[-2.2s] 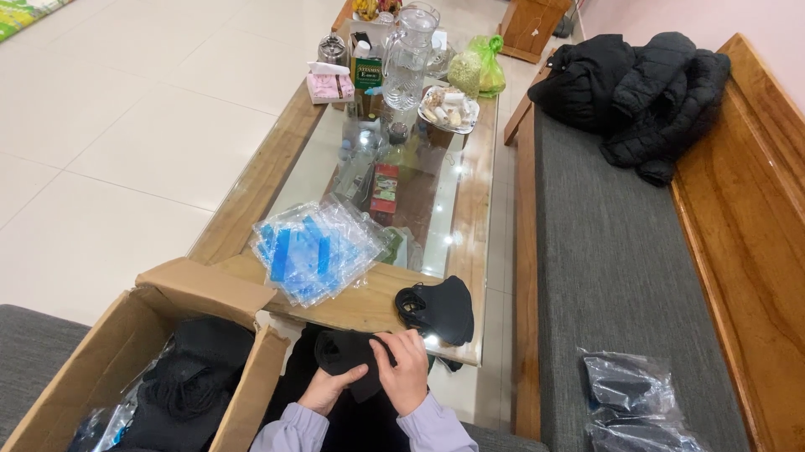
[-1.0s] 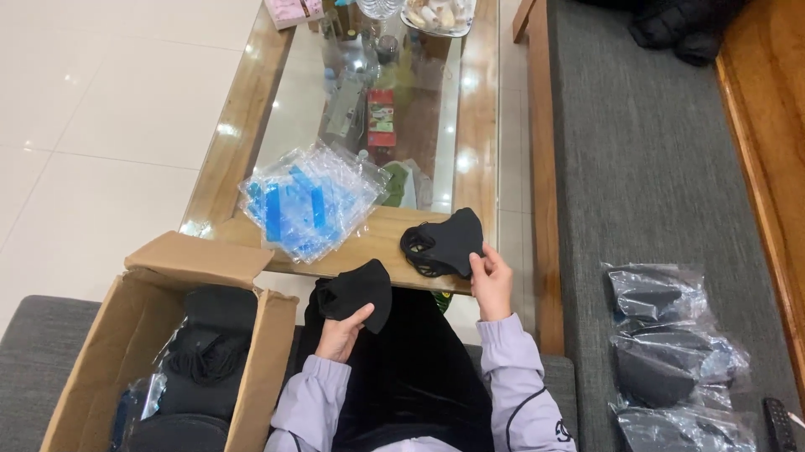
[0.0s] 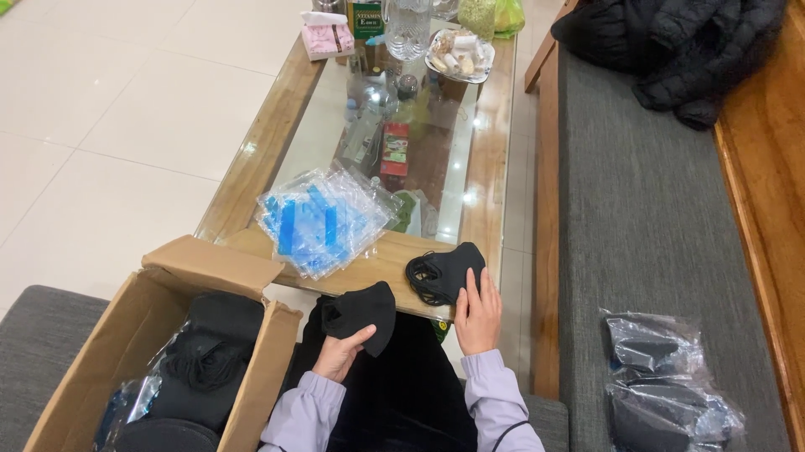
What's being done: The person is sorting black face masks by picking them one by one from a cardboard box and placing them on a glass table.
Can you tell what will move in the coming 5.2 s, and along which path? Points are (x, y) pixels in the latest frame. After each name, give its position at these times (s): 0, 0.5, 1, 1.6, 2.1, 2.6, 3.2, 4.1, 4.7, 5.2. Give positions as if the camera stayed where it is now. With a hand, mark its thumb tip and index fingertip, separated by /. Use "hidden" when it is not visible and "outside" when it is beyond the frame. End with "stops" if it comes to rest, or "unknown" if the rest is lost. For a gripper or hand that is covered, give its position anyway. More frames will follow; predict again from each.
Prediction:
left hand: (373, 330)/(367, 308) (372, 330)/(369, 309) (377, 338)/(374, 312) (381, 339)/(379, 318) (381, 341)/(378, 322) (379, 338)/(376, 317) (375, 333)/(372, 313) (367, 332)/(361, 306) stops
right hand: (463, 293)/(469, 270) (465, 292)/(470, 269) (389, 327)/(397, 292) (395, 314)/(397, 289) (396, 310)/(393, 308) (389, 315)/(391, 309) (390, 325)/(390, 317) (477, 285)/(487, 272) stops

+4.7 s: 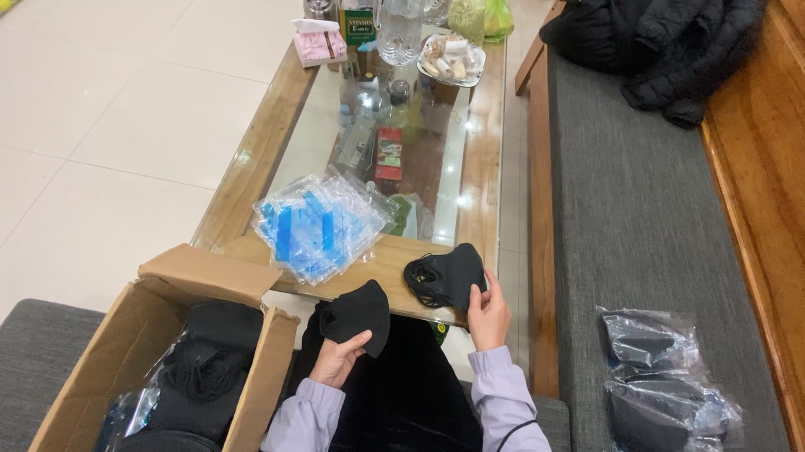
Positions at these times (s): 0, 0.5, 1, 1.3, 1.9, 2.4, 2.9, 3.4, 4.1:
bunch of black face masks: (356, 315) (356, 316) (364, 320) (371, 329) (367, 334) (356, 318) (360, 314) (351, 315) (350, 315)
left hand: (369, 335)/(361, 310) (368, 335)/(361, 309) (375, 339)/(369, 314) (381, 346)/(374, 316) (384, 348)/(379, 322) (371, 333)/(367, 310) (374, 336)/(367, 310) (366, 333)/(353, 306) (364, 335)/(357, 309)
right hand: (476, 287)/(484, 270) (478, 288)/(480, 272) (407, 311)/(408, 291) (391, 320)/(396, 289) (394, 318)/(390, 318) (381, 331)/(383, 308) (394, 323)/(394, 318) (470, 288)/(476, 281) (472, 288)/(490, 269)

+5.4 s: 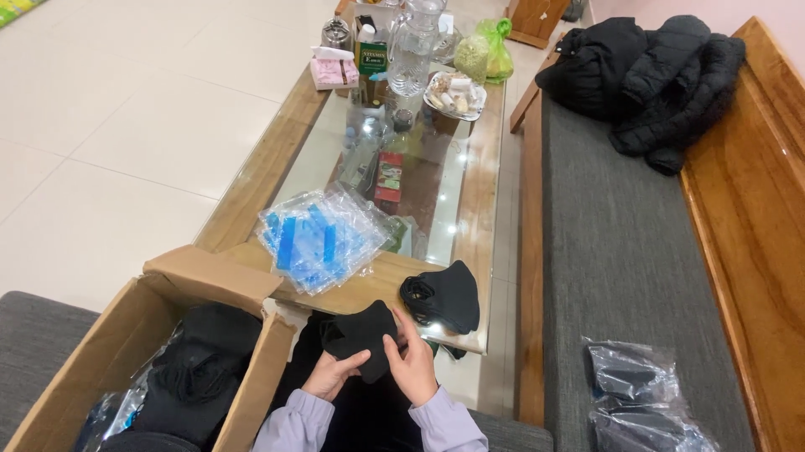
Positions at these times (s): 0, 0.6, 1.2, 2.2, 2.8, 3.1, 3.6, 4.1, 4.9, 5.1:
bunch of black face masks: (360, 335) (354, 337) (352, 331) (347, 335) (359, 332) (369, 326) (388, 332) (392, 345) (385, 338) (376, 327)
black face mask: hidden hidden (364, 332) (446, 290) stops
left hand: (369, 354)/(367, 330) (366, 352)/(363, 334) (370, 352)/(361, 328) (357, 355)/(350, 332) (373, 348)/(362, 329) (382, 344)/(375, 325) (400, 349)/(393, 329) (402, 357)/(396, 343) (396, 351)/(392, 340) (392, 345)/(387, 334)
right hand: (387, 337)/(393, 309) (376, 338)/(376, 330) (397, 333)/(387, 327) (454, 306)/(469, 280) (449, 308)/(460, 283) (450, 308)/(461, 283) (415, 322)/(422, 293) (420, 322)/(418, 298) (415, 325)/(418, 311) (403, 342)/(405, 333)

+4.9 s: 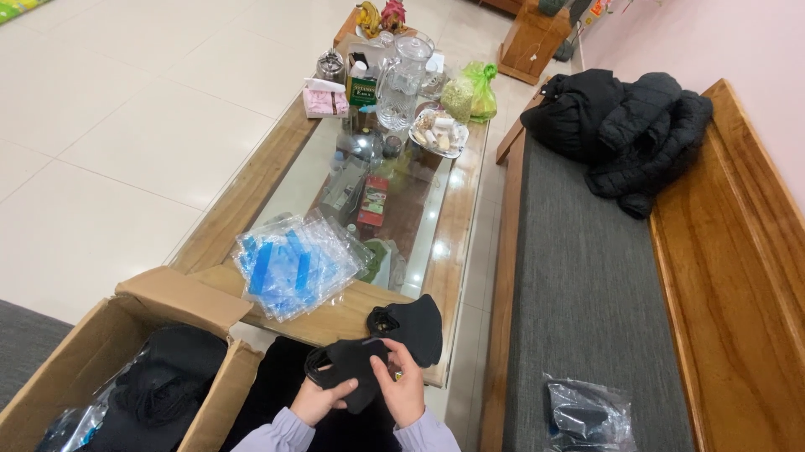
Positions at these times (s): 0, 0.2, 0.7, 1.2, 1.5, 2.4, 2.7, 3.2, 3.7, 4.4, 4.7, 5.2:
bunch of black face masks: (346, 368) (338, 357) (328, 355) (330, 355) (331, 353) (347, 360) (351, 361) (342, 357) (335, 352) (327, 353) (331, 355) (334, 357)
black face mask: hidden hidden (401, 324) (412, 326) (414, 324) (417, 327) (417, 327) (417, 327) hidden hidden hidden hidden
black face mask: hidden hidden hidden hidden hidden hidden hidden hidden (389, 336) (411, 326) stops
left hand: (357, 380)/(355, 369) (353, 374)/(350, 363) (340, 378)/(328, 364) (342, 377)/(327, 363) (340, 374)/(334, 361) (357, 382)/(354, 367) (360, 384)/(356, 369) (354, 375)/(349, 366) (343, 373)/(340, 367) (336, 372)/(329, 359) (339, 373)/(331, 359) (342, 375)/(337, 364)
right hand: (375, 358)/(379, 343) (362, 374)/(366, 364) (415, 341)/(421, 330) (428, 338)/(441, 324) (429, 336)/(448, 320) (371, 361)/(383, 330) (371, 364)/(384, 330) (369, 367)/(370, 359) (407, 345)/(408, 340) (433, 336)/(439, 325) stops

